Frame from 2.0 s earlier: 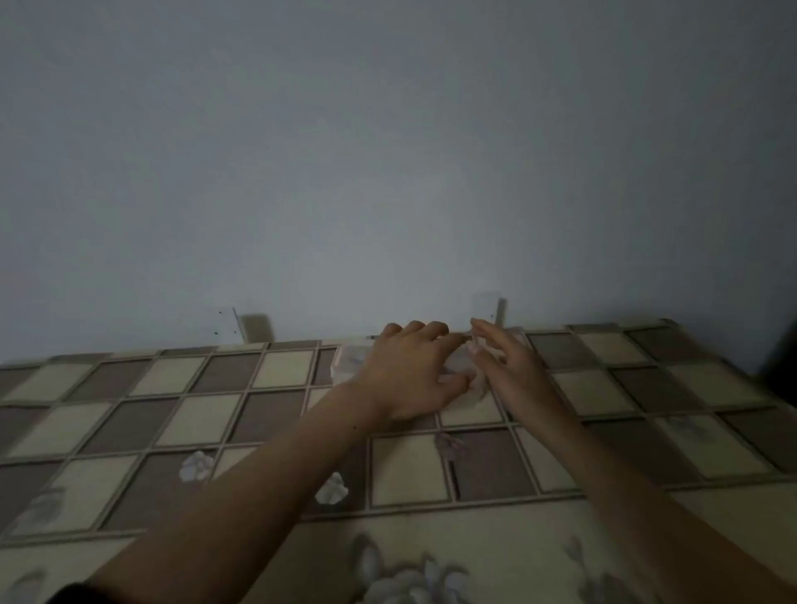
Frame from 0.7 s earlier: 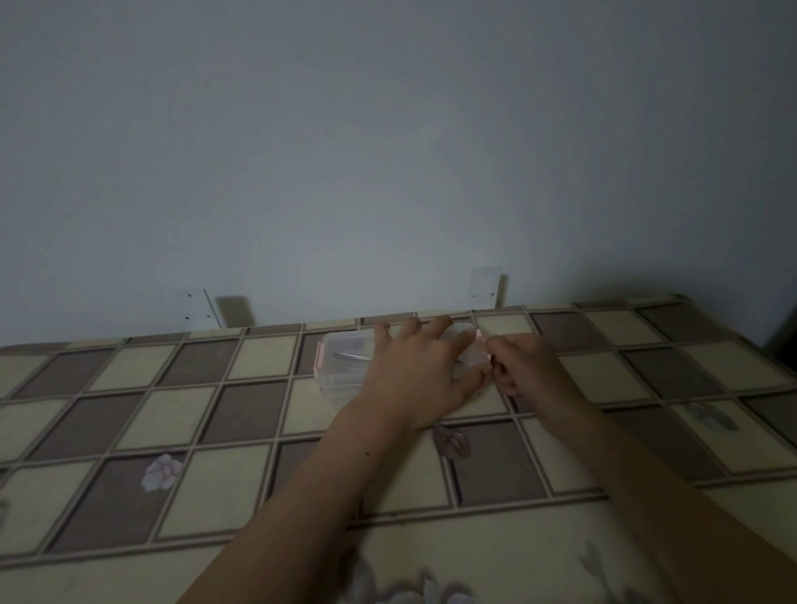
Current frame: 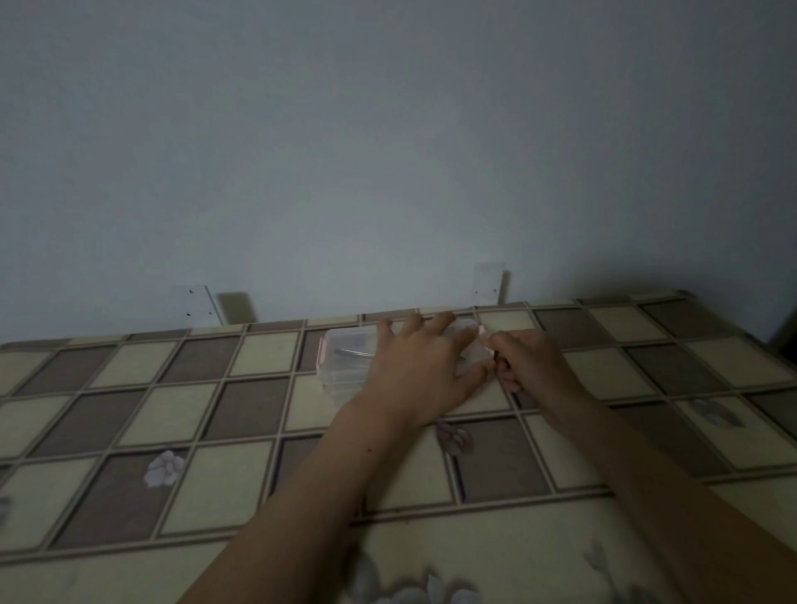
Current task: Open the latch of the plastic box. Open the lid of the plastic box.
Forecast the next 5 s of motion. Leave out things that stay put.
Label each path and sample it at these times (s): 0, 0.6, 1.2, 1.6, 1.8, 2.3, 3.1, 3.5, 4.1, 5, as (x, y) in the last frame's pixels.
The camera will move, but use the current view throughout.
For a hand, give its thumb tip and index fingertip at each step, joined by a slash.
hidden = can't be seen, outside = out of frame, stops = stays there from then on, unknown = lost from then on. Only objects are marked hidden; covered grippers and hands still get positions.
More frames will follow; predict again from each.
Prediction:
left hand: (489, 361)/(475, 324) (489, 360)/(474, 326) (488, 362)/(473, 327) (490, 360)/(473, 326) (490, 361)/(473, 328) (490, 362)/(473, 326) (489, 358)/(474, 327) (323, 293)/(328, 274) (315, 371)/(321, 336) (319, 365)/(326, 332)
right hand: (482, 334)/(491, 362) (481, 335)/(492, 361) (483, 334)/(497, 359) (481, 333)/(486, 335) (481, 331)/(472, 317) (498, 358)/(479, 324) (501, 343)/(488, 321) (436, 326)/(425, 307) (338, 382)/(327, 324) (341, 382)/(320, 337)

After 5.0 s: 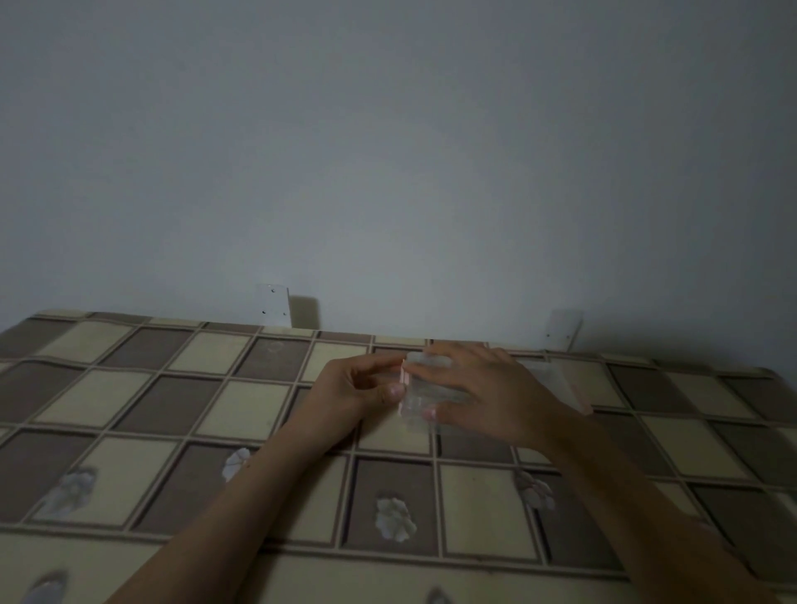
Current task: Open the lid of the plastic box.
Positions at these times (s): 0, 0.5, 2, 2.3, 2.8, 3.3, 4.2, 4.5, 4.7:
left hand: (403, 387)/(412, 355) (403, 386)/(414, 353) (399, 395)/(404, 356) (398, 396)/(406, 360) (391, 404)/(401, 366) (417, 410)/(402, 332) (412, 409)/(404, 338) (419, 410)/(406, 339) (419, 409)/(407, 339)
right hand: (424, 408)/(405, 358) (424, 406)/(405, 359) (495, 372)/(485, 320) (524, 387)/(519, 311) (562, 438)/(552, 352) (563, 425)/(548, 360) (565, 424)/(547, 363) stops

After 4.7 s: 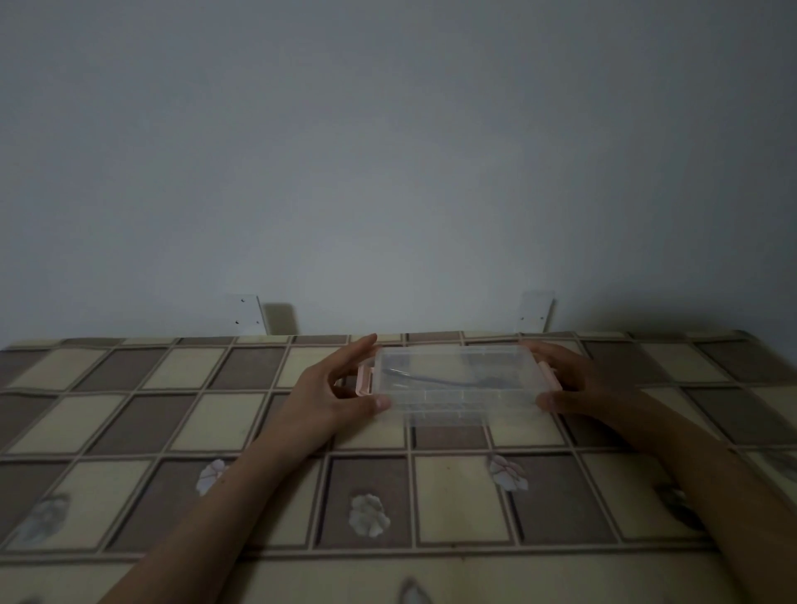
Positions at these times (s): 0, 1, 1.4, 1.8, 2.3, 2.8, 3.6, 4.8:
clear plastic lid: (456, 371) (457, 369) (456, 368) (457, 360) (455, 351) (455, 344) (455, 339) (458, 345)
left hand: (388, 404)/(373, 336) (386, 400)/(374, 333) (387, 399)/(373, 332) (383, 388)/(372, 322) (376, 376)/(369, 318) (369, 366)/(369, 322) (364, 355)/(373, 328) (348, 360)/(358, 347)
right hand: (537, 406)/(517, 345) (539, 403)/(518, 343) (536, 397)/(517, 340) (535, 388)/(520, 330) (537, 378)/(521, 322) (542, 372)/(517, 323) (551, 361)/(524, 323) (564, 357)/(524, 313)

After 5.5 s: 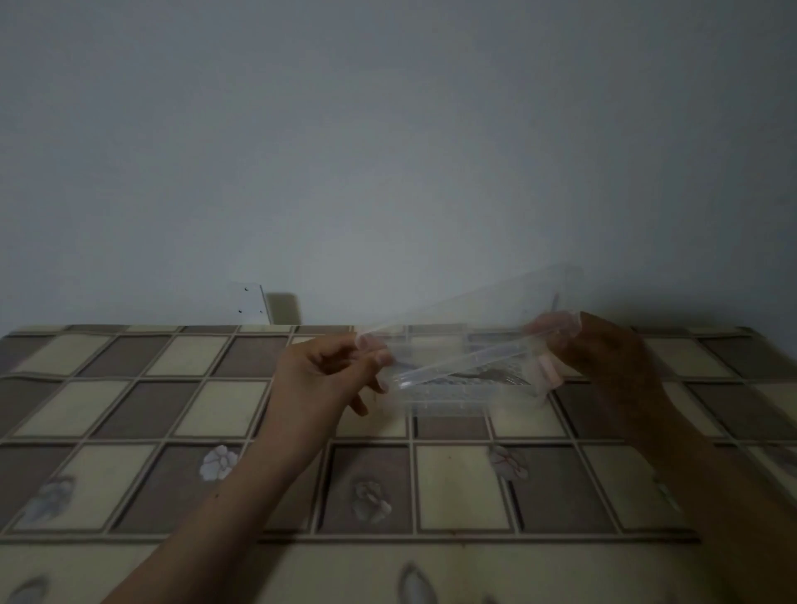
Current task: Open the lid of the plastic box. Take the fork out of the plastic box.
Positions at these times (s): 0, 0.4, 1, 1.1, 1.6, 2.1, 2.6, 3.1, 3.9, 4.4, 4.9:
clear plastic lid: (473, 328) (464, 346) (442, 397) (440, 398) (413, 414) (360, 420) (266, 455) (246, 482) (249, 503) (255, 509) (255, 509)
left hand: (384, 353)/(385, 355) (397, 382)/(403, 338) (401, 375)/(415, 348) (401, 375)/(415, 345) (394, 367)/(410, 338) (341, 359)/(350, 319) (252, 397)/(264, 357) (233, 429)/(250, 397) (212, 483)/(230, 460) (274, 417)/(275, 400) (394, 326)/(406, 315)
right hand: (555, 335)/(537, 324) (559, 326)/(535, 338) (526, 334)/(518, 371) (522, 337)/(515, 373) (495, 339)/(474, 371) (422, 364)/(430, 401) (348, 388)/(353, 429) (319, 408)/(341, 439) (303, 442)/(334, 447) (344, 412)/(379, 434) (508, 346)/(501, 357)

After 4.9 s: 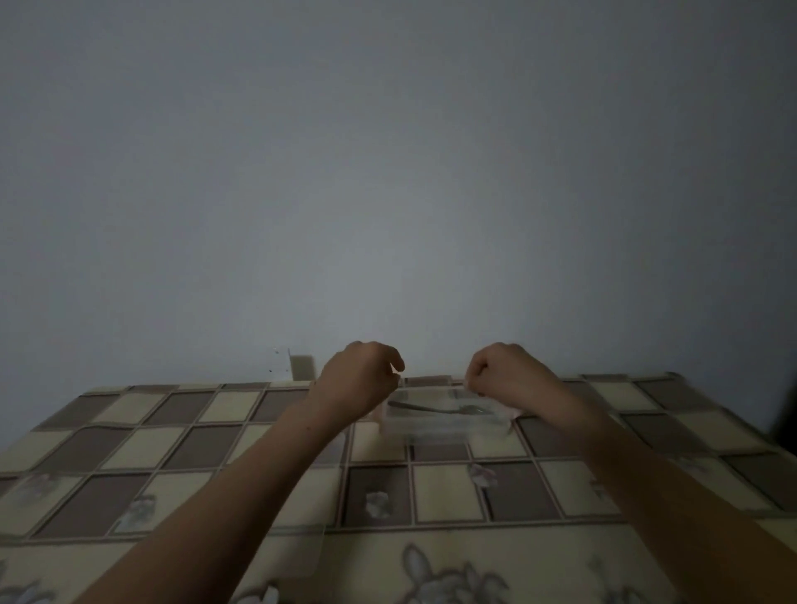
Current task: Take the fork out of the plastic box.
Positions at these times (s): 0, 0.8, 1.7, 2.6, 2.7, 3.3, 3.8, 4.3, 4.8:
metal fork: (441, 410) (450, 409) (447, 389) (450, 439) (451, 454) (467, 519) (468, 546) (470, 551) (457, 561)
left hand: (393, 372)/(401, 364) (417, 400)/(424, 396) (406, 383)/(415, 384) (402, 437)/(411, 427) (398, 444)/(411, 440) (410, 501)/(425, 491) (415, 517)/(426, 504) (409, 516)/(426, 505) (397, 506)/(409, 494)
right hand: (474, 384)/(470, 392) (485, 406)/(479, 406) (479, 389)/(477, 388) (480, 439)/(477, 414) (484, 449)/(477, 429) (511, 507)/(499, 482) (512, 530)/(503, 505) (512, 535)/(505, 511) (491, 539)/(489, 491)

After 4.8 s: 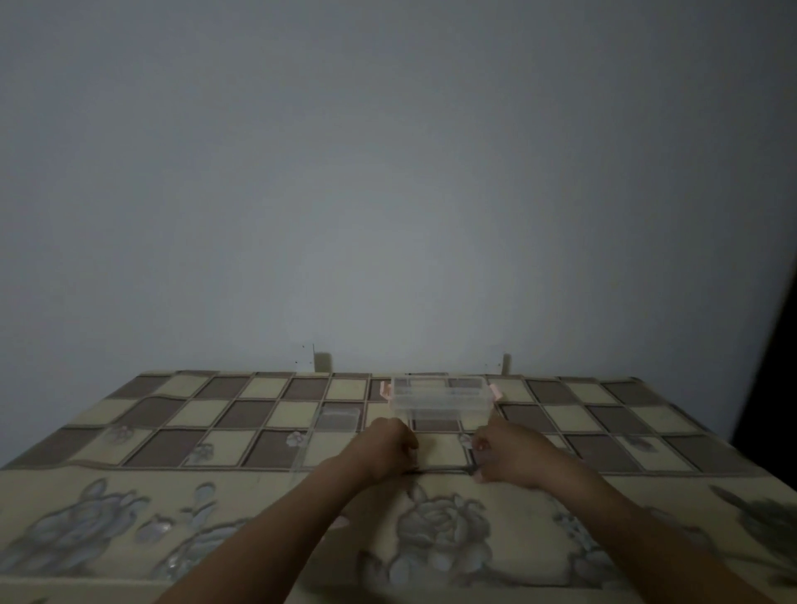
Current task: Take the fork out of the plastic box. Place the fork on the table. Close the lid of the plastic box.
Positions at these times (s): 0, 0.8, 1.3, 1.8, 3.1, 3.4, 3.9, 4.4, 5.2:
clear plastic lid: (329, 445) (329, 445) (329, 445) (326, 438) (383, 382) (396, 374) (405, 354) (433, 343) (441, 377)
left hand: (403, 454)/(412, 449) (278, 393)/(294, 406) (286, 414)/(291, 418) (300, 414)/(302, 419) (355, 380)/(341, 366) (371, 357)/(368, 355) (358, 304)/(366, 341) (388, 337)/(395, 333) (404, 383)/(393, 361)
right hand: (474, 479)/(474, 449) (357, 404)/(361, 422) (349, 413)/(349, 423) (345, 438)/(342, 417) (422, 380)/(382, 393) (424, 375)/(394, 391) (441, 361)/(430, 373) (479, 355)/(488, 322) (475, 393)/(482, 365)

